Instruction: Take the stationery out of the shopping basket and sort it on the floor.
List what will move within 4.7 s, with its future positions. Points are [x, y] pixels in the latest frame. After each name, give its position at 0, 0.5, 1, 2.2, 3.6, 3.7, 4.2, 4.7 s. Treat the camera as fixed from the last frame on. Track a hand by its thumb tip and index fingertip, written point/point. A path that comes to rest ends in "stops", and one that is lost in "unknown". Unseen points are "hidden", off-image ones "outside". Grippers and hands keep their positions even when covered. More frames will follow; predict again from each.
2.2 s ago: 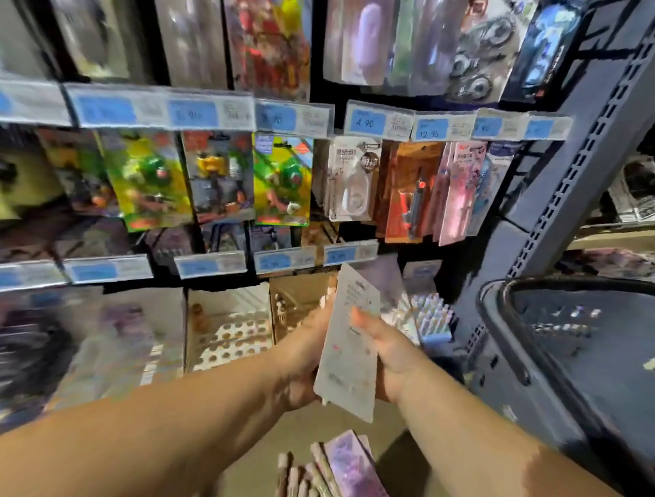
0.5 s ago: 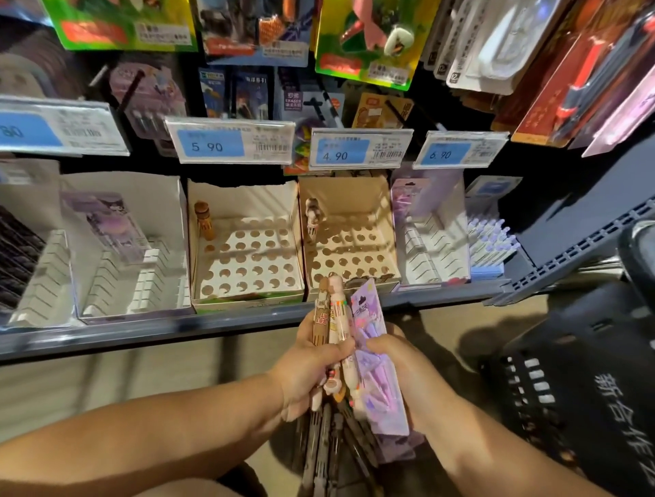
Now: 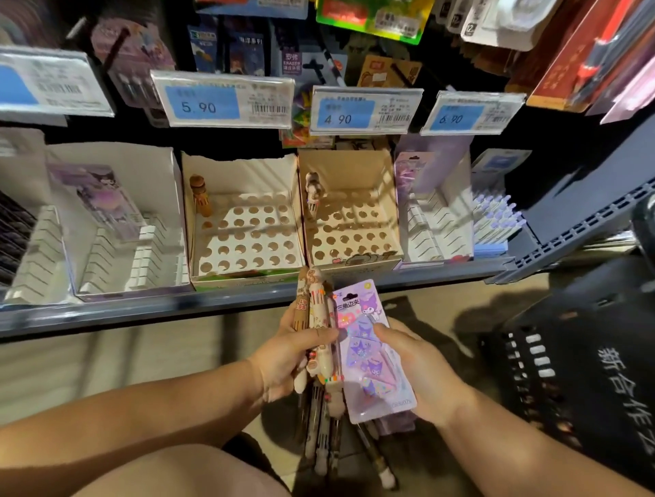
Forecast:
bunch of cream multicolor pens: [313, 328] [308, 346] [320, 348] [326, 347] [296, 355] [296, 352] [290, 355] [279, 365]
cream multicolor pen: [332, 374] [332, 369] [349, 372] [354, 366] [359, 348] [353, 344] [333, 370] [341, 387]
pair of orange multicolor pens: hidden hidden hidden [347, 328] [314, 359] [313, 352] [307, 355] [297, 364]
left hand: [346, 348]/[330, 306] [329, 356]/[339, 355] [345, 360]/[342, 349] [351, 361]/[346, 350] [323, 367]/[317, 374] [321, 361]/[318, 371] [311, 361]/[314, 370] [301, 374]/[300, 381]
right hand: [364, 329]/[355, 320] [380, 331]/[374, 331] [365, 338]/[364, 336] [349, 349]/[350, 348] [387, 342]/[382, 344] [375, 345]/[372, 345] [335, 390]/[327, 370] [339, 405]/[340, 400]

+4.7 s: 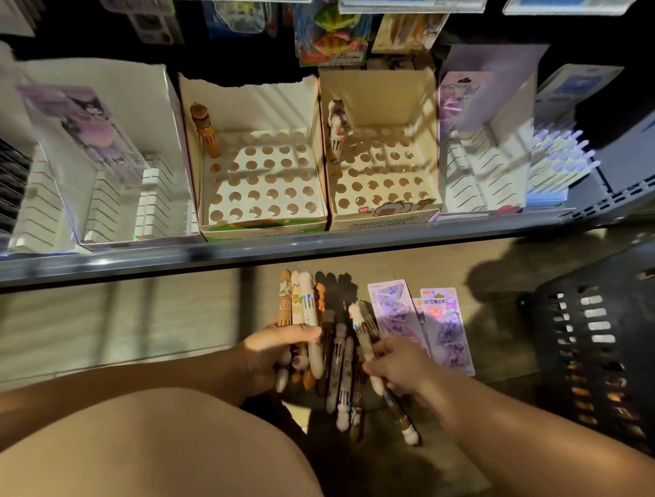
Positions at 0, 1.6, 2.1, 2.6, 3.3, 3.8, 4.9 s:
bunch of cream multicolor pens: [299, 324] [342, 315] [351, 313] [351, 318] [377, 348] [367, 341] [353, 351]
cream multicolor pen: [365, 346] [358, 304] [373, 295] [372, 296] hidden hidden hidden
pair of orange multicolor pens: [319, 323] [326, 315] [330, 296] [321, 302] [281, 351] [289, 350] [273, 351]
left hand: [324, 334]/[322, 341] [345, 347]/[345, 350] [341, 309]/[353, 319] [325, 315]/[326, 298] [286, 350]/[282, 341] [300, 363]/[279, 342] [285, 350]/[292, 329]
right hand: [363, 365]/[365, 360] [318, 310]/[329, 307] [333, 301]/[342, 292] [334, 308]/[333, 305] [360, 348]/[375, 337] [349, 344]/[374, 324] [343, 349]/[355, 331]

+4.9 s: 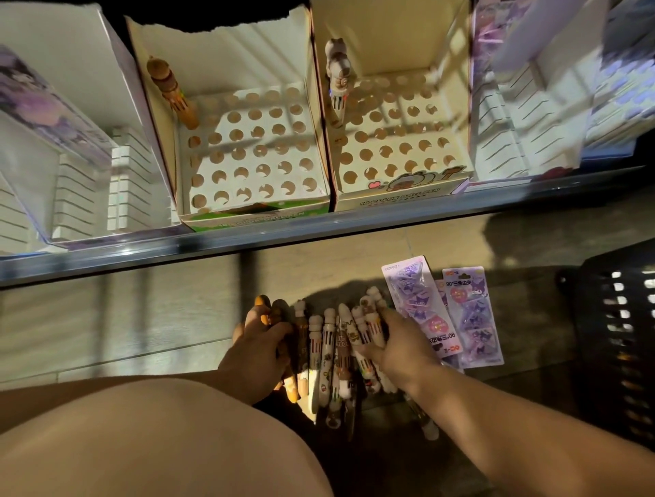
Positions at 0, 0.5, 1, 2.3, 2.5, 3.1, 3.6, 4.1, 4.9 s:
pair of orange multicolor pens: [278, 346] [281, 345] [284, 346] hidden hidden hidden hidden hidden outside
dark plastic shopping basket: [616, 338] [616, 338] [616, 338] outside outside outside outside outside outside
left hand: [291, 345]/[298, 320] [307, 360]/[300, 311] [310, 347]/[297, 294] unknown
right hand: [355, 343]/[368, 320] [361, 344]/[385, 323] [381, 312]/[398, 317] outside outside outside outside outside outside

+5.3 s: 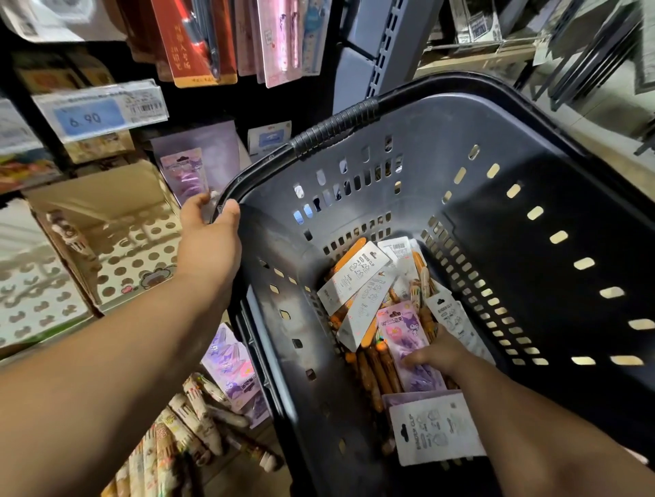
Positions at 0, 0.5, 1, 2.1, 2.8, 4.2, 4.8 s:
dark plastic shopping basket: [435, 287] [445, 282] [495, 262] [534, 245] [342, 326] stops
pink binder clip pack: [409, 345] [420, 333] [504, 259] outside outside [521, 108] outside
purple binder clip pack with white back: [438, 427] [446, 416] [506, 339] [644, 214] hidden hidden outside
bunch of pens with white-backed clip pack: hidden [365, 294] [390, 264] [506, 160] [549, 168] [233, 144] [40, 374]
left hand: [228, 197]/[212, 188] [246, 192]/[247, 182] [314, 159]/[311, 152] [453, 153]/[392, 133] [551, 206]/[529, 194] [248, 148]/[252, 146] [66, 371]/[96, 364]
right hand: [399, 368]/[412, 339] [406, 352]/[415, 324] [459, 291]/[472, 266] [554, 161]/[554, 155] [572, 142]/[572, 141] [358, 164]/[341, 160] [104, 384]/[101, 373]

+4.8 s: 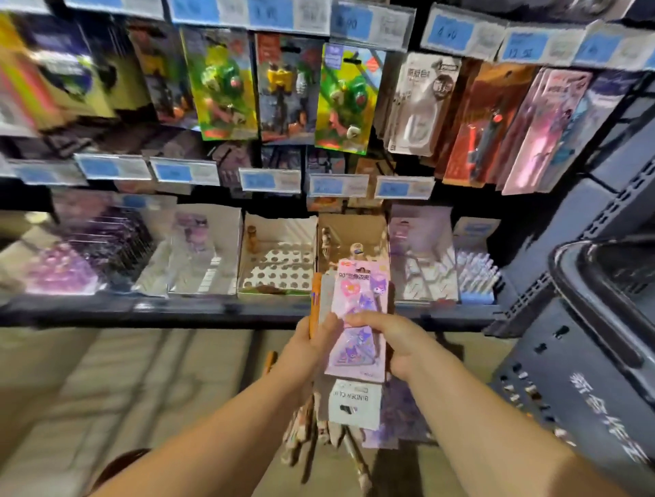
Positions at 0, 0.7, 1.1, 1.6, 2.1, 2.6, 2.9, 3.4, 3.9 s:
pink binder clip pack: [358, 320] [308, 357] [296, 388] [284, 406] [291, 410] [298, 414] [301, 411] [307, 403] [348, 403]
purple binder clip pack with white back: [356, 395] [324, 430] [307, 464] [297, 486] [310, 495] outside outside outside outside
bunch of pens with white-backed clip pack: [322, 302] [282, 337] [273, 365] [268, 381] [267, 391] [272, 398] [275, 399] [278, 401] [266, 418]
orange multicolor pen: hidden hidden hidden hidden hidden hidden [333, 462] [323, 465] [377, 448]
left hand: [339, 306]/[337, 314] [298, 336]/[319, 344] [294, 362]/[299, 362] [289, 378]/[288, 380] [287, 389]/[285, 389] [294, 406]/[284, 398] [297, 405]/[285, 401] [293, 411]/[280, 408] [274, 408]/[264, 404]
right hand: [343, 325]/[342, 319] [307, 367]/[306, 358] [295, 404]/[293, 393] [285, 412]/[285, 402] [292, 420]/[291, 412] [293, 431]/[294, 422] [298, 425]/[298, 419] [301, 414]/[302, 403] [345, 415]/[345, 404]

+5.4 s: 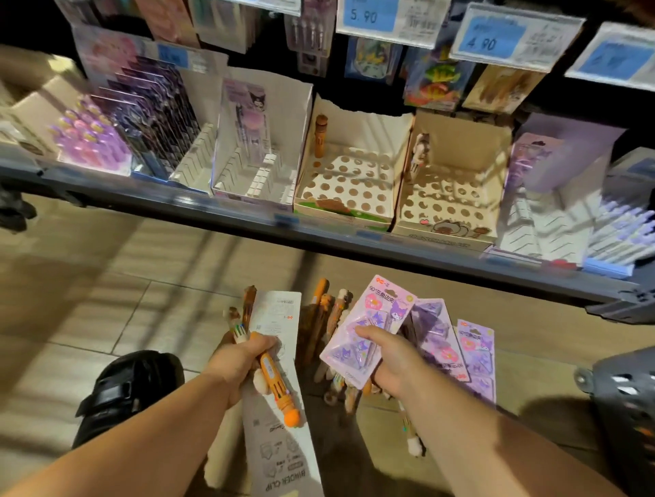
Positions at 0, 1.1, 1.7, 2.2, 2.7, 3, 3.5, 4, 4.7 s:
pink binder clip pack: [368, 330] [437, 333] [434, 352] stops
purple binder clip pack with white back: [281, 451] [294, 459] [358, 442] [312, 448] [356, 349] [340, 297] [292, 281] [323, 299] [470, 354]
bunch of pens with white-backed clip pack: [268, 354] [285, 356] [326, 328] [302, 319] [274, 276] [232, 238] [223, 267] [240, 294] [248, 310]
left hand: [279, 342]/[274, 348] [297, 345]/[282, 338] [333, 321]/[324, 316] [312, 315]/[302, 308] [277, 269]/[267, 266] [241, 234]/[237, 230] [228, 259]/[228, 253] [250, 286]/[249, 277] [262, 299]/[258, 291]
right hand: [352, 333]/[351, 324] [432, 333]/[438, 322] [379, 333]/[380, 341] [323, 375]/[335, 342] [392, 322]/[389, 309] [384, 295]/[373, 280] [316, 319]/[320, 298] [337, 318]/[321, 329] [485, 372]/[483, 381]

